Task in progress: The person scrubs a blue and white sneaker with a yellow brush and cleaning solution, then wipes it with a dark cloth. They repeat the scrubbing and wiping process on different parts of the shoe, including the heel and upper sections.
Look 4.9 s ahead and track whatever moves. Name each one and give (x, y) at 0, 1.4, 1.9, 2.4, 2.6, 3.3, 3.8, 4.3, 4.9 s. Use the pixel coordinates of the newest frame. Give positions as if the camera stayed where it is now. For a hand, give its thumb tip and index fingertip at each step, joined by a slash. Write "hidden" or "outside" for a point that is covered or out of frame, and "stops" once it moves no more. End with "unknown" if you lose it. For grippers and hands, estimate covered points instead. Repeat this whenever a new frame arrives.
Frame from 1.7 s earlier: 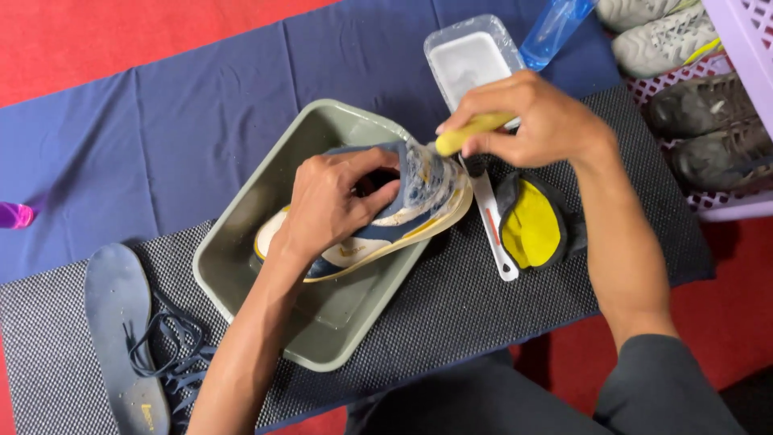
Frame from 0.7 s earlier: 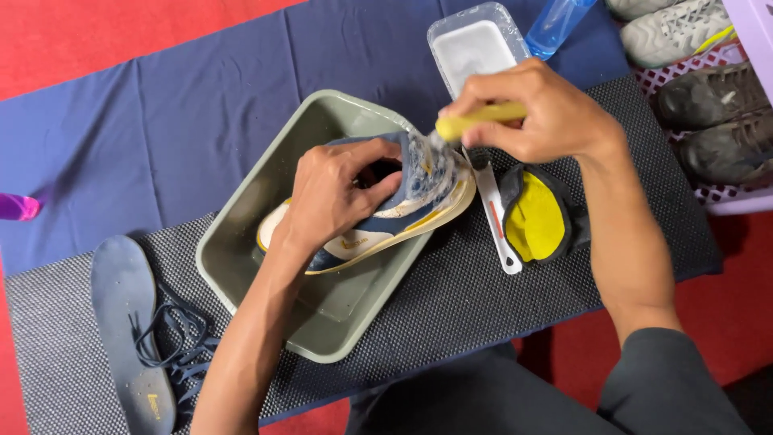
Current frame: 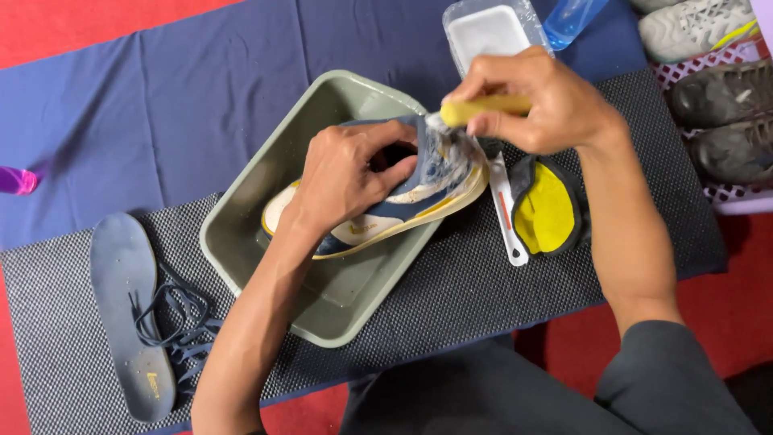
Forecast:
yellow brush: (495, 106) (507, 108) (503, 115) (502, 119) (506, 125) (514, 142) (509, 153) (511, 144) (513, 115)
right hand: (459, 121)/(457, 107) (490, 143)/(477, 126) (491, 138)/(483, 131) (502, 152)/(480, 143) (500, 152)/(479, 138) (516, 173)/(494, 154) (509, 181)/(487, 164) (511, 171)/(489, 155) (514, 163)/(496, 145)

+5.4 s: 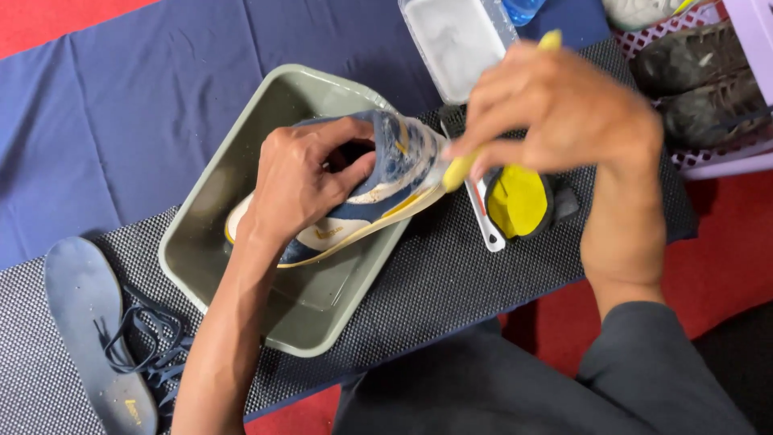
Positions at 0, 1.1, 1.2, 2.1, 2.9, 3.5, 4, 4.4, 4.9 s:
blue and white sneaker: (339, 193) (334, 198) (334, 192) (332, 196) (324, 189) stops
yellow brush: (498, 116) (495, 120) (501, 99) (490, 120) (484, 107) (476, 124) (484, 98) (463, 108) (460, 106)
left hand: (380, 152)/(373, 143) (376, 151)/(373, 139) (376, 152)/(374, 140) (372, 157)/(373, 141) (366, 196)/(369, 157) (387, 257)/(372, 151) (387, 266)/(370, 146) (392, 259)/(371, 134) (393, 259)/(370, 132)
right hand: (464, 177)/(448, 164) (454, 178)/(443, 163) (459, 169)/(444, 152) (445, 184)/(429, 167) (431, 155)/(429, 143) (418, 147)/(393, 153) (414, 136)/(407, 118) (425, 120)/(408, 97) (429, 125)/(432, 112)

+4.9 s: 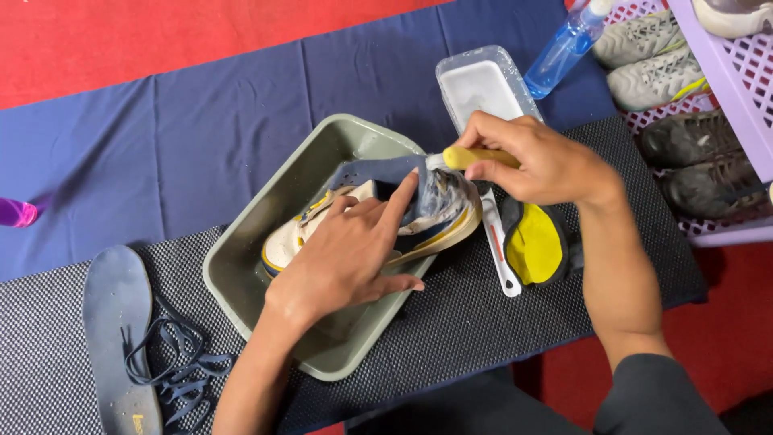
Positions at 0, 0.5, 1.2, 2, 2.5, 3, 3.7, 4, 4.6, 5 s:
yellow brush: (493, 158) (495, 153) (488, 153) (492, 168) (499, 160) (499, 149) (504, 149) (507, 155) (524, 162) (529, 172)
right hand: (465, 171)/(468, 161) (489, 170)/(486, 166) (483, 163)/(484, 156) (482, 176)/(478, 171) (491, 181)/(491, 173) (498, 184)/(482, 177) (502, 192)/(486, 176) (505, 187)/(488, 171) (499, 207)/(483, 195) (488, 218)/(481, 207)

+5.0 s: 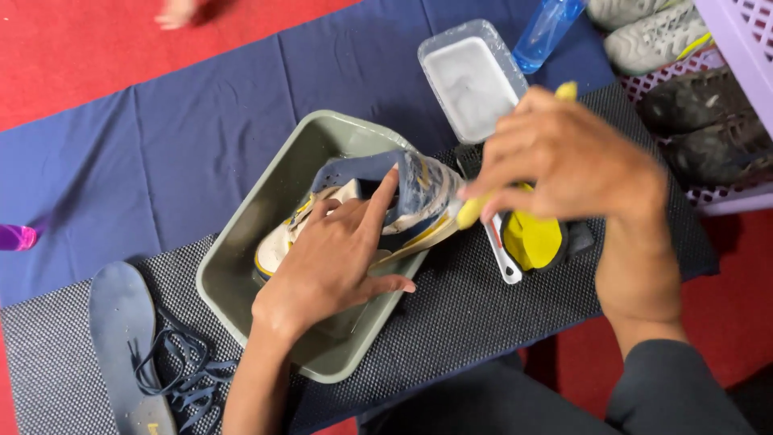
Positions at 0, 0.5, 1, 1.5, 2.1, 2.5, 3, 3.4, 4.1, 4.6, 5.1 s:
yellow brush: (515, 157) (546, 152) (517, 164) (514, 183) (531, 157) (492, 180) (496, 153) (490, 160) (471, 143) (468, 114) (451, 97)
right hand: (476, 208)/(467, 197) (483, 204)/(472, 191) (468, 218)/(459, 207) (468, 222)/(460, 210) (475, 219)/(462, 203) (463, 228)/(448, 211) (467, 192)/(453, 183) (452, 193)/(453, 174) (435, 157)/(428, 140) (403, 154)/(413, 146) (390, 157)/(400, 152)

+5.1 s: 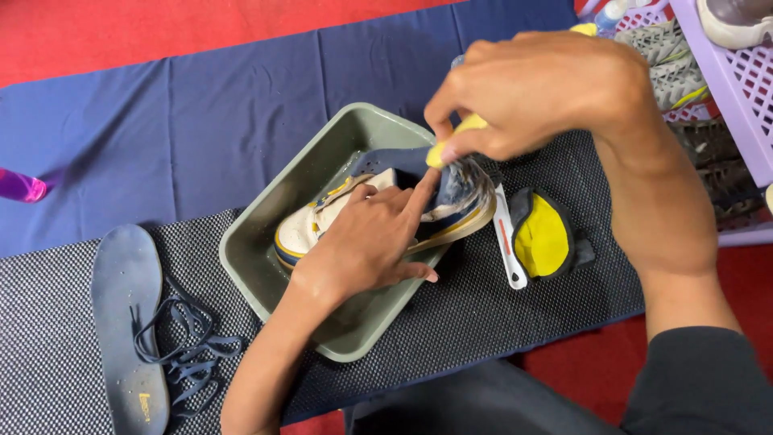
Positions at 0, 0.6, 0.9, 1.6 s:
yellow brush: (508, 97) (507, 96) (510, 103) (513, 80)

